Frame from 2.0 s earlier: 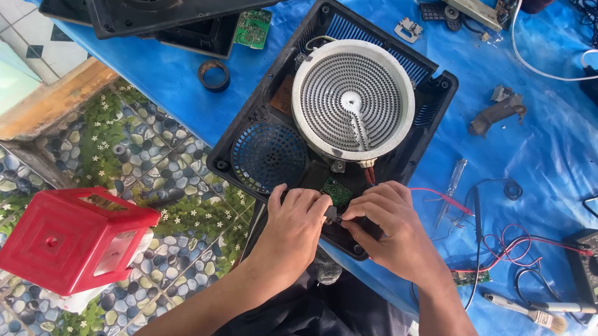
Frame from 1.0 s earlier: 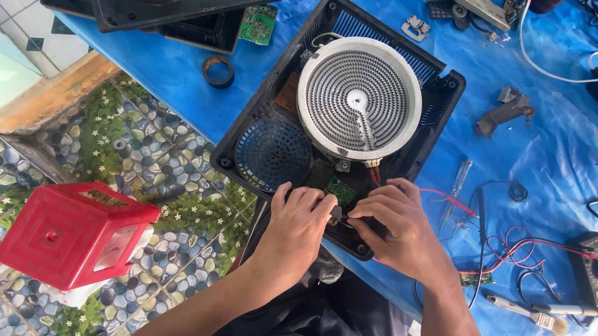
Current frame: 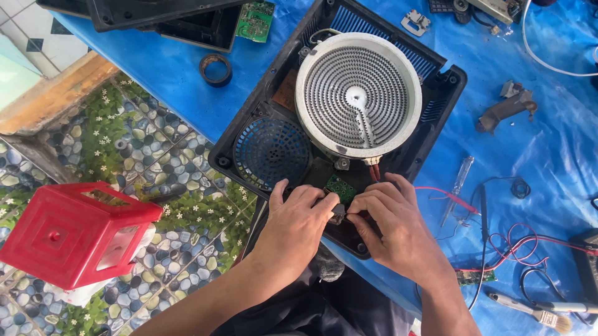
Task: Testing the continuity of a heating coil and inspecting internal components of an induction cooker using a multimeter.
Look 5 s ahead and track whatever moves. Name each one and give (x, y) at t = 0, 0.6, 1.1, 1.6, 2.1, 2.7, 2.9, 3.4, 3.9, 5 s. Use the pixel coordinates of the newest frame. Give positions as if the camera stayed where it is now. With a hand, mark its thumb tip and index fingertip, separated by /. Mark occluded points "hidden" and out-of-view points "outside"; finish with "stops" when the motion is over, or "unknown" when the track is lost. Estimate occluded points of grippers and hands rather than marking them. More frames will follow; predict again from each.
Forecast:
left hand: (325, 214)/(334, 203) (325, 214)/(334, 204) (325, 212)/(333, 206) (319, 216)/(339, 200) (338, 221)/(342, 219) (341, 216)/(341, 219) (340, 215)/(344, 217) stops
right hand: (349, 220)/(351, 215) (352, 218)/(353, 215) (352, 218)/(354, 216) (349, 220)/(350, 213) (359, 228)/(356, 209) (371, 210)/(373, 207) (370, 213)/(371, 211) (364, 215)/(366, 207) stops

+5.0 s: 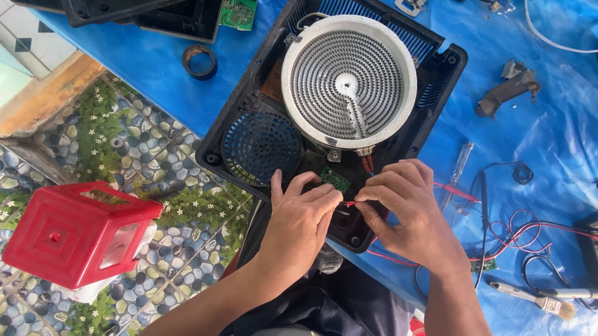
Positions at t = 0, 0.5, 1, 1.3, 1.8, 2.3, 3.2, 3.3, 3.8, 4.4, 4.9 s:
left hand: (335, 205)/(337, 208) (334, 205)/(337, 206) (338, 204)/(339, 206) (336, 204)/(339, 207) (339, 203)/(341, 206) (337, 203)/(340, 205) (335, 203)/(340, 207) (334, 203)/(339, 207) (333, 206)/(342, 199) (329, 202)/(339, 194) (339, 216)/(340, 183)
right hand: (354, 206)/(358, 202) (354, 205)/(357, 201) (352, 204)/(359, 200) (350, 205)/(357, 201) (355, 199)/(361, 202) (353, 202)/(361, 202) (346, 203)/(349, 200) (348, 201)/(350, 198) (350, 194)/(352, 195) (349, 195)/(349, 193) (354, 196)/(351, 192)

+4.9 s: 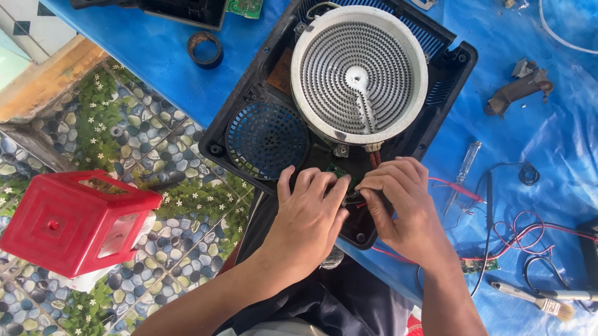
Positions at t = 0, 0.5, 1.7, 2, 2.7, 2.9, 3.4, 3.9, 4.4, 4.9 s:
left hand: (345, 211)/(347, 179) (341, 208)/(346, 186) (345, 207)/(350, 192) (345, 208)/(350, 190) (341, 208)/(345, 193) (340, 206)/(345, 193) (351, 219)/(348, 184) (342, 212)/(343, 196) (337, 209)/(335, 192) (349, 215)/(350, 195)
right hand: (361, 192)/(359, 188) (362, 192)/(360, 191) (359, 203)/(362, 196) (359, 200)/(364, 194) (363, 200)/(367, 195) (368, 208)/(370, 203) (366, 207)/(365, 192) (359, 207)/(358, 200) (359, 207)/(354, 200) (361, 201)/(362, 196)

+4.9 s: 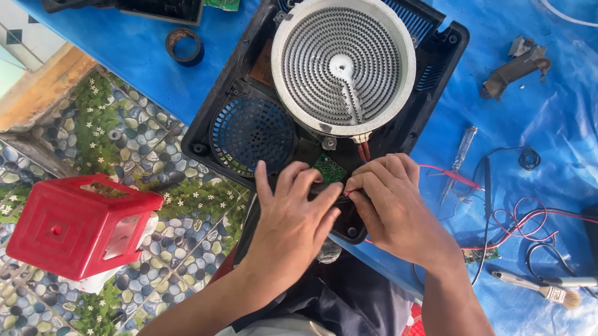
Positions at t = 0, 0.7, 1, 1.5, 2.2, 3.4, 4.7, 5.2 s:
small black wire connector: (342, 196) (340, 190) (332, 183) (330, 184) (338, 187) hidden (307, 282) hidden
left hand: (337, 210)/(337, 189) (328, 195)/(336, 189) (321, 190)/(328, 170) (321, 195)/(329, 175) (330, 191)/(335, 182) (348, 205)/(350, 188) (296, 290)/(313, 286) (279, 271)/(288, 274)
right hand: (348, 195)/(348, 190) (352, 190)/(353, 190) (339, 194)/(341, 178) (332, 192)/(336, 185) (345, 181)/(349, 187) (379, 180)/(382, 185) (312, 295)/(307, 287) (308, 291)/(302, 287)

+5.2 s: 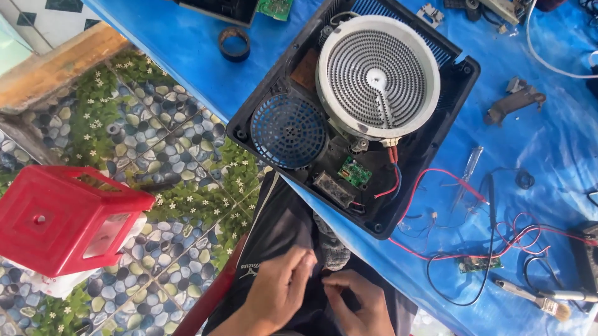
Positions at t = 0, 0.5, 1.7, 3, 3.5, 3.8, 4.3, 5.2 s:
small black wire connector: hidden hidden hidden (348, 279) (353, 276) (359, 272) stops
left hand: (309, 260)/(314, 266) (277, 226)/(273, 231) (323, 284)/(324, 275) (342, 285)/(346, 287) (347, 284)/(352, 288) (349, 274)/(352, 282) (349, 276)/(354, 278) (350, 274)/(356, 277)
right hand: (329, 287)/(323, 283) (321, 268)/(320, 255) (340, 277)/(336, 278) (352, 292)/(351, 290) (355, 286)/(358, 278) (368, 275)/(370, 276) (360, 280)/(359, 274) (360, 280)/(364, 274)

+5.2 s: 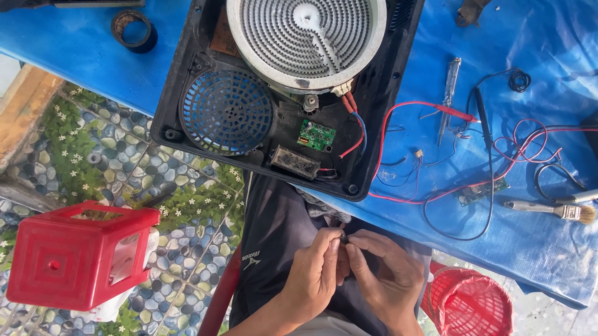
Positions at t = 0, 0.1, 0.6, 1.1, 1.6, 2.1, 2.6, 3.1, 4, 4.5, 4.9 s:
left hand: (338, 245)/(347, 245) (338, 246)/(345, 249) (340, 246)/(346, 249) (345, 245)/(347, 257) (342, 240)/(343, 258) (344, 244)/(349, 248) (338, 242)/(346, 241) (339, 248)/(344, 243) (337, 238)/(351, 235) (338, 243)/(346, 235) (337, 248)/(340, 235)
right hand: (350, 248)/(353, 241) (349, 249)/(352, 242) (350, 251)/(350, 239) (355, 252)/(353, 236) (360, 247)/(363, 234) (359, 246)/(359, 236) (354, 252)/(356, 241) (349, 256)/(356, 244) (348, 244)/(351, 236) stops

